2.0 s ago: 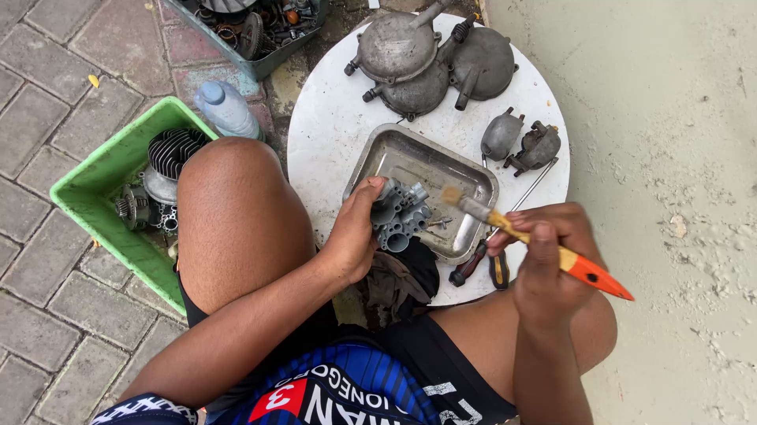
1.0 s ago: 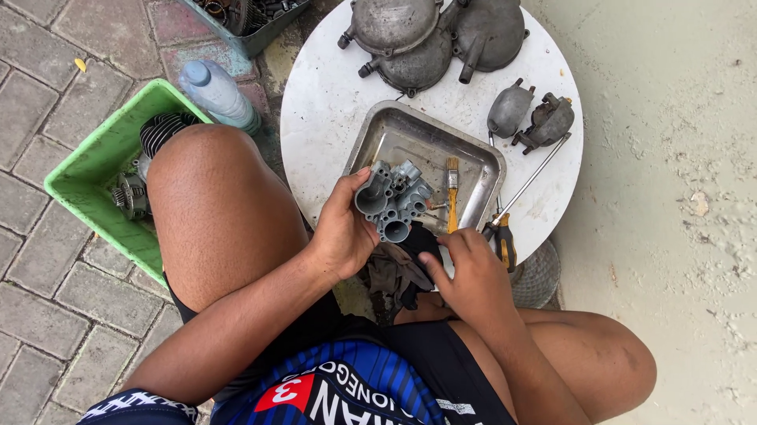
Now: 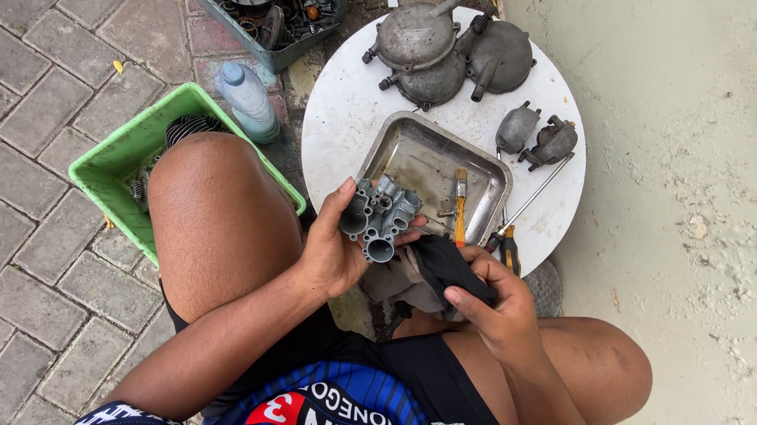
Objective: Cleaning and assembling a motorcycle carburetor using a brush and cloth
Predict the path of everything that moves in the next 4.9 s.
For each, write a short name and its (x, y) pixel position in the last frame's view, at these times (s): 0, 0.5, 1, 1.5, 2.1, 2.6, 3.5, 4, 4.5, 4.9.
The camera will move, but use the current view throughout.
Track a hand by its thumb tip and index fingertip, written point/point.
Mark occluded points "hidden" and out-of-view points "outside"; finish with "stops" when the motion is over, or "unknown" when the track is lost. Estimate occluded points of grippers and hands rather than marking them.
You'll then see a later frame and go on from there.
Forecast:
gray metal carburetor body: (380, 217) (409, 265) (394, 241) (435, 278) (406, 255) (418, 287) (492, 279) (505, 279) (515, 270) (482, 284)
black and gray-brown cloth: (426, 274) (420, 313) (390, 314) (472, 304) (447, 306) (470, 275) (431, 281) (437, 289) (441, 287) (424, 282)
left hand: (352, 182)/(383, 187) (394, 231)/(434, 239) (351, 201)/(419, 215) (418, 271)/(465, 244) (380, 209)/(431, 224) (425, 250)/(449, 261) (404, 278)/(447, 242) (432, 302)/(407, 286) (413, 309)/(408, 318) (402, 309)/(404, 286)
right hand: (449, 290)/(474, 299) (369, 336)/(402, 292) (401, 334)/(385, 310) (433, 296)/(454, 255) (461, 296)/(454, 267) (472, 270)/(439, 249) (539, 252)/(488, 240) (546, 259)/(499, 239) (549, 252)/(493, 232) (527, 254)/(464, 241)

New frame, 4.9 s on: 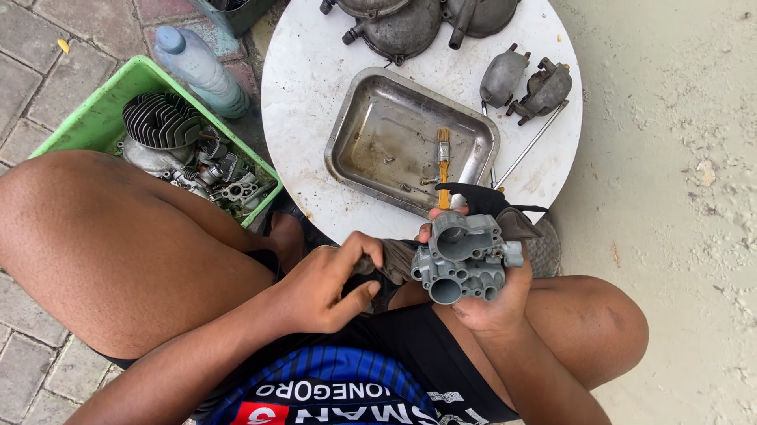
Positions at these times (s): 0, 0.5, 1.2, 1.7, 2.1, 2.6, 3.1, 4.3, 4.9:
gray metal carburetor body: (464, 256) (473, 248) (408, 272) (377, 292) (384, 302) (384, 281) (382, 279) (391, 273) (342, 250)
black and gray-brown cloth: (400, 260) (395, 264) (452, 226) (473, 249) (461, 267) (501, 269) (418, 285) (414, 268) (447, 293)
left hand: (375, 292)/(377, 267) (362, 262)/(347, 284) (418, 304)/(407, 218) (390, 313)/(380, 240) (393, 327)/(399, 245) (397, 298)/(396, 227) (391, 284)/(406, 229) (378, 285)/(406, 230) (331, 299)/(342, 209)
right hand: (512, 220)/(442, 212) (524, 213)/(456, 207) (449, 235)/(435, 241) (466, 271)/(463, 237) (472, 288)/(434, 258) (541, 311)/(496, 330) (407, 305)/(405, 282) (416, 287)/(396, 232) (504, 287)/(485, 264)

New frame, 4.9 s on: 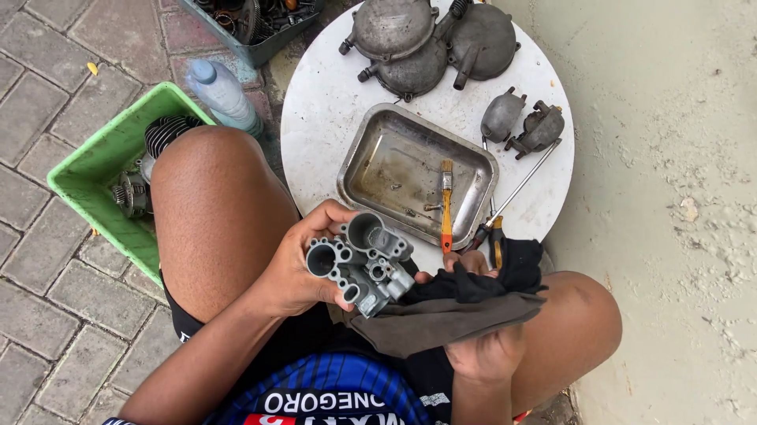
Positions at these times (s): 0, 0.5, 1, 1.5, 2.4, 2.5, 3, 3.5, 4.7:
gray metal carburetor body: (361, 262) (382, 285) (367, 254) (380, 290) (377, 275) (369, 268) (379, 296) (370, 289) (350, 272)
black and gray-brown cloth: (455, 307) (453, 295) (406, 293) (437, 263) (405, 294) (394, 305) (450, 276) (417, 284) (435, 314)
left hand: (350, 307)/(361, 225) (364, 318)/(373, 250) (357, 242)/(367, 191) (378, 271)/(406, 224) (376, 260)/(393, 215) (374, 253)/(385, 207) (381, 265)/(411, 242) (364, 242)/(407, 243) (330, 228)/(380, 221)
right hand: (509, 302)/(491, 280) (440, 321)/(450, 288) (395, 308)/(412, 263) (423, 271)/(446, 254) (419, 290)/(414, 268) (411, 305)/(405, 279) (480, 275)/(472, 249) (429, 279)/(436, 283) (479, 394)/(477, 388)

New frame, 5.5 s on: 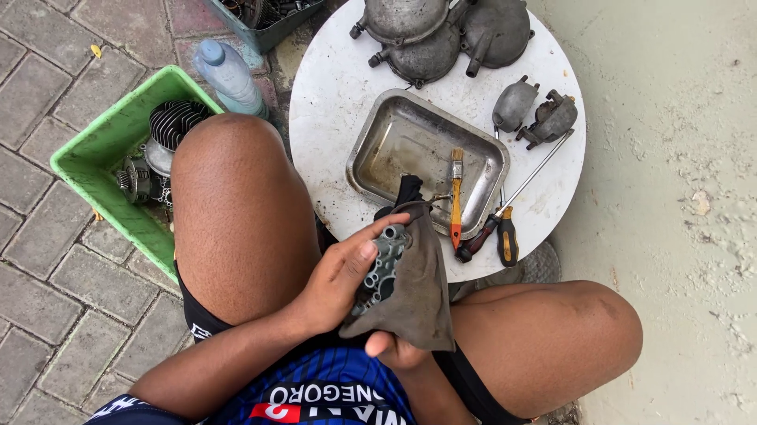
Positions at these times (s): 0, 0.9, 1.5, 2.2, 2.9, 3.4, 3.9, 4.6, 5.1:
gray metal carburetor body: (381, 266) (399, 264) (396, 275) (390, 255) (387, 258) (380, 252) (382, 256) (403, 280) (404, 284)
black and gray-brown cloth: (416, 283) (431, 288) (429, 274) (428, 273) (424, 269) (424, 271) (437, 280) (439, 269) (439, 276)
left hand: (374, 244)/(406, 212) (380, 261)/(404, 220) (391, 260)/(403, 215) (401, 274)/(388, 205) (403, 271)/(396, 208) (397, 263)/(385, 197) (369, 232)/(381, 191) (421, 298)/(423, 231) (422, 302)/(425, 236)
right hand: (468, 331)/(487, 335) (433, 318)/(437, 273) (460, 295)/(432, 256) (351, 334)/(423, 267) (345, 333)/(413, 287) (407, 309)/(413, 285) (463, 297)/(441, 256) (421, 278)/(407, 258) (410, 278)/(405, 263)

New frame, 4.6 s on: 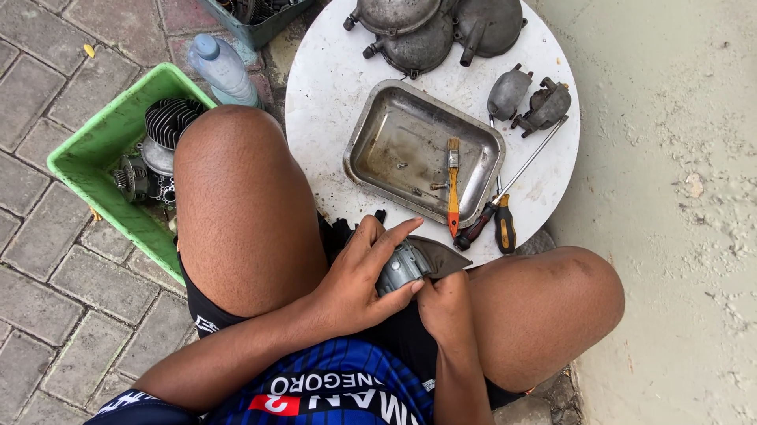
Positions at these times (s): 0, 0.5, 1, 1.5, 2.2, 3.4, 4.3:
gray metal carburetor body: (402, 267) (404, 270) (396, 257) (393, 239) (407, 249) (392, 259) (407, 262)
black and gray-brown cloth: (438, 257) (438, 264) (434, 260) (414, 281) (440, 273) (434, 278) (442, 257)
left hand: (421, 284)/(420, 218) (421, 288)/(422, 222) (418, 274)/(412, 210) (381, 227)/(380, 189) (410, 279)/(406, 214) (367, 225)/(398, 227) (390, 240)/(411, 244)
right hand: (419, 267)/(406, 248) (409, 268)/(403, 253) (411, 267)/(406, 258) (444, 280)/(404, 245) (419, 263)/(417, 245) (468, 252)/(437, 255) (445, 258)/(444, 243)

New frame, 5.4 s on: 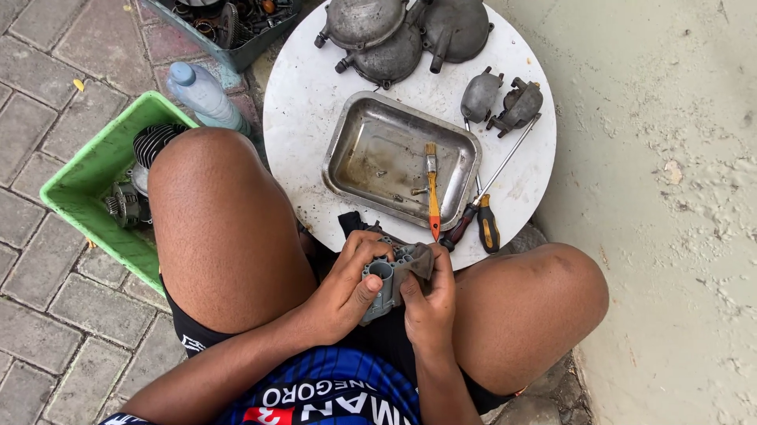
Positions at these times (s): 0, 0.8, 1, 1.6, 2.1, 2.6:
gray metal carburetor body: (383, 280) (379, 277) (382, 281) (362, 256) (367, 245) (381, 266)
black and gray-brown cloth: (414, 264) (409, 262) (416, 260) (415, 275) (389, 268) (420, 284)
left hand: (372, 278)/(394, 263) (368, 271)/(382, 260) (377, 276)/(392, 262) (323, 241)/(361, 234) (342, 244)/(354, 224) (352, 271)/(374, 248)
right hand: (405, 271)/(415, 262) (397, 278)/(404, 260) (412, 263)/(409, 252) (446, 279)/(412, 239) (379, 299)/(372, 255) (405, 270)/(398, 249)

